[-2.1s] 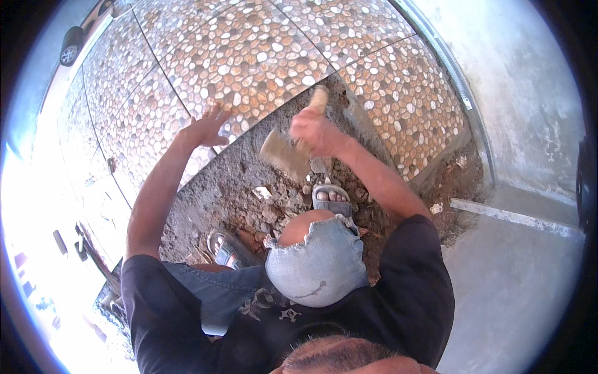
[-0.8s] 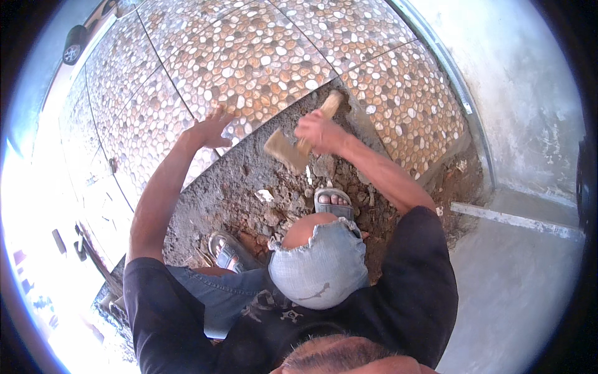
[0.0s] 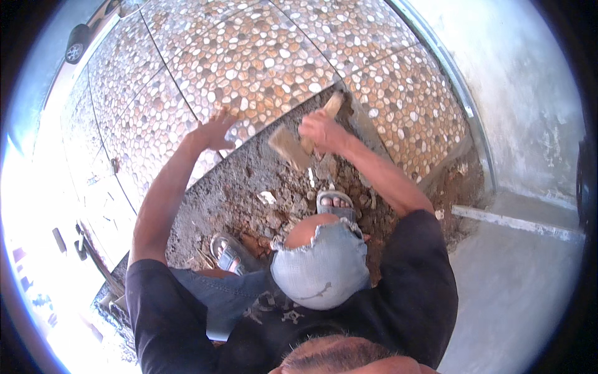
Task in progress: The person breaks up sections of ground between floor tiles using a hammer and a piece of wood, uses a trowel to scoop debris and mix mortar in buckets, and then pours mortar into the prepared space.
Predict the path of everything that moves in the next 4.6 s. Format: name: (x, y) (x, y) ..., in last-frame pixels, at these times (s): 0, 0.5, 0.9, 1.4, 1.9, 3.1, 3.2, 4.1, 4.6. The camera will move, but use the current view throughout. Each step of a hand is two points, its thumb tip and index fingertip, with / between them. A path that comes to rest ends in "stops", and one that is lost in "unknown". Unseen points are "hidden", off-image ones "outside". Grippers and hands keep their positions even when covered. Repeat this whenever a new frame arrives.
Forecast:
wooden-handled hatchet: (306, 139) (280, 181) (277, 187) (277, 187) (277, 187) (277, 187) (277, 187) (297, 205) (472, 148)
left hand: (230, 148)/(237, 115) (233, 144)/(238, 113) (254, 130)/(256, 108) (375, 116)/(385, 96) (369, 118)/(380, 98) (366, 119)/(377, 100) (366, 118)/(377, 99) stops
right hand: (313, 138)/(306, 135) (282, 178)/(276, 178) (292, 160)/(285, 145) (396, 115)/(410, 93) unknown

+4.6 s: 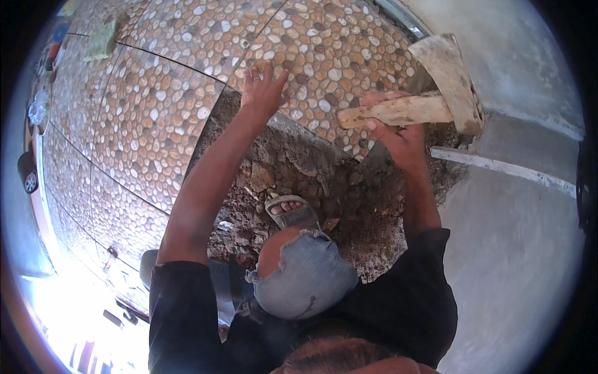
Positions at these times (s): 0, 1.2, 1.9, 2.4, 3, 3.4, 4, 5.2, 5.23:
wooden-handled hatchet: (425, 105) (347, 88) (313, 33) (341, 11) (335, 71) (349, 96) (366, 114) (303, 188) (285, 198)
left hand: (280, 99)/(286, 70) (285, 101)/(283, 82) (287, 113)/(287, 93) (284, 115)/(287, 93) (285, 118)/(289, 91) (282, 114)/(287, 92) (283, 115)/(288, 92) (230, 166)/(232, 143) (217, 179)/(219, 159)
right hand: (373, 124)/(379, 104) (326, 87)/(327, 69) (306, 36)/(308, 25) (328, 18)/(328, 10) (317, 74)/(317, 64) (335, 93)/(337, 85) (349, 104)/(351, 95) (322, 154)/(320, 146) (310, 162)/(308, 154)

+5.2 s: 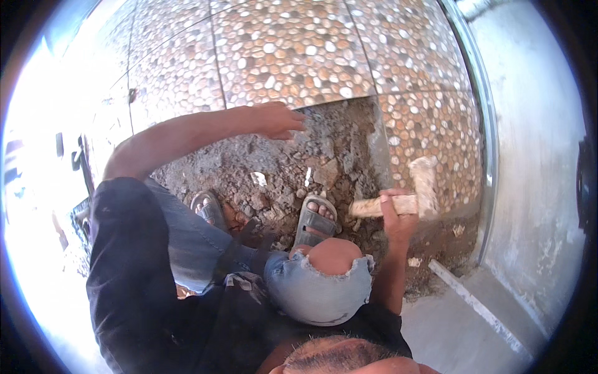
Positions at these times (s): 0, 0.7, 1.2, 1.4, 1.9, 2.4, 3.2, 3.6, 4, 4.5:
wooden-handled hatchet: (404, 202) (189, 178) (136, 231) (135, 232) (134, 234) (127, 231) stops
bunch of torn cardboard scraps: hidden hidden (137, 307) (137, 307) (137, 307) (137, 307) (137, 307) (137, 307) (137, 307) (222, 305)
left hand: (297, 146)/(312, 134) (202, 211)/(216, 189) (139, 217)/(144, 219) (135, 218)/(137, 225) (142, 225)/(136, 228) (164, 299)/(169, 298) (81, 319)/(90, 318) (48, 235)/(57, 231) (50, 232)/(56, 225) (56, 228)/(61, 222)
right hand: (387, 198)/(390, 192) (228, 178)/(227, 163) (178, 190)/(172, 181) (200, 150)/(196, 138) (200, 118)/(197, 109) (438, 223)/(440, 218) (413, 334)/(413, 322) (242, 368)/(250, 362) (199, 312)/(210, 302) (208, 309)/(214, 303)

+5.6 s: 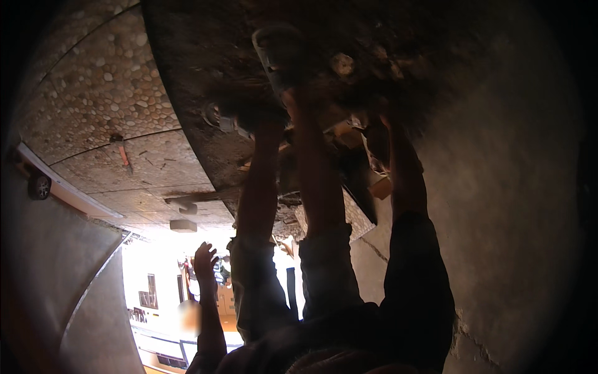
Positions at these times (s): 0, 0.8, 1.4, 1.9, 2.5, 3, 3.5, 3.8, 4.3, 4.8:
bunch of torn cardboard scraps: (366, 145) (453, 127) (198, 219) (232, 220) (291, 247) (291, 198) stops
left hand: (206, 254)/(205, 245) (247, 250)/(211, 223) (221, 366)/(140, 317) (253, 318)/(240, 317) (291, 306)/(302, 299) (311, 252)/(329, 233) (340, 251)/(346, 236) (337, 260)/(343, 243) (297, 288)/(301, 267) (158, 310)/(164, 274)
right hand: (380, 109)/(380, 97) (498, 137)/(504, 122) outside (233, 347)/(224, 342) (187, 326)/(182, 311) (185, 295)/(171, 259) outside/(216, 298) (559, 270)/(572, 130) (559, 141)/(551, 126) (468, 202)/(463, 191)

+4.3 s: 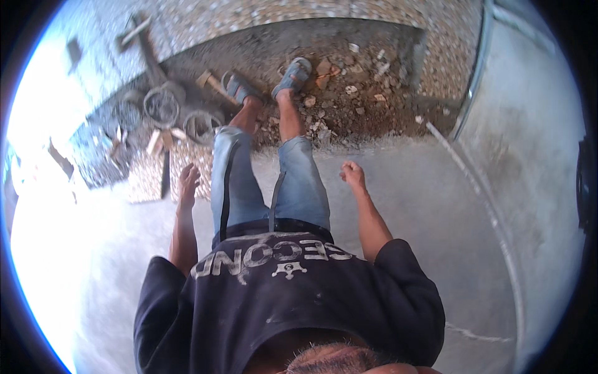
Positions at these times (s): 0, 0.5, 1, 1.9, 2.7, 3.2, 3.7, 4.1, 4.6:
wooden-handled trowel: (210, 134) hidden hidden (220, 166) (270, 168) (254, 163) (292, 148) (298, 132) (317, 133)
left hand: (194, 168)/(193, 164) (234, 89)/(231, 84) (195, 40)/(194, 34) (244, 102)/(242, 94) (231, 112)/(230, 110) (235, 114)/(231, 112) (238, 109)/(233, 108) (244, 111)/(237, 111) (248, 111)/(241, 112)
right hand: (342, 165)/(341, 164) (292, 182)/(290, 179) (232, 177)/(229, 178) (195, 165)/(201, 167) (257, 175)/(265, 171) (237, 171)/(250, 166) (280, 141)/(285, 146) (289, 124)/(294, 128) (307, 125)/(313, 129)

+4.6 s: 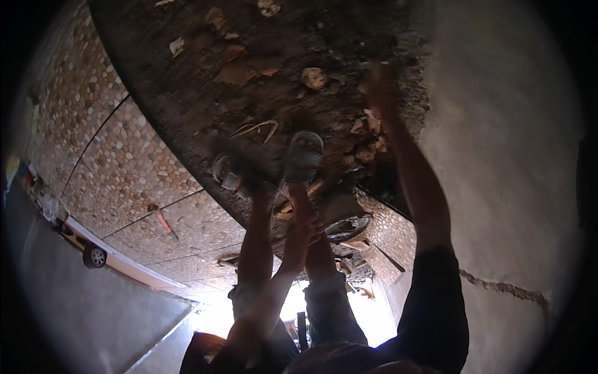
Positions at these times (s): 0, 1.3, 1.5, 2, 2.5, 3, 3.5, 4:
wooden-handled trowel: (379, 64) (362, 54) (403, 64) (346, 87) (367, 92) (337, 81) (320, 38) (271, 50)
right hand: (365, 75)/(373, 62) (347, 74)/(359, 62) (380, 75)/(393, 67) (339, 109)/(351, 105) (360, 111)/(367, 106) (322, 109)/(334, 98) (313, 75)/(322, 70) (252, 76)/(262, 71)

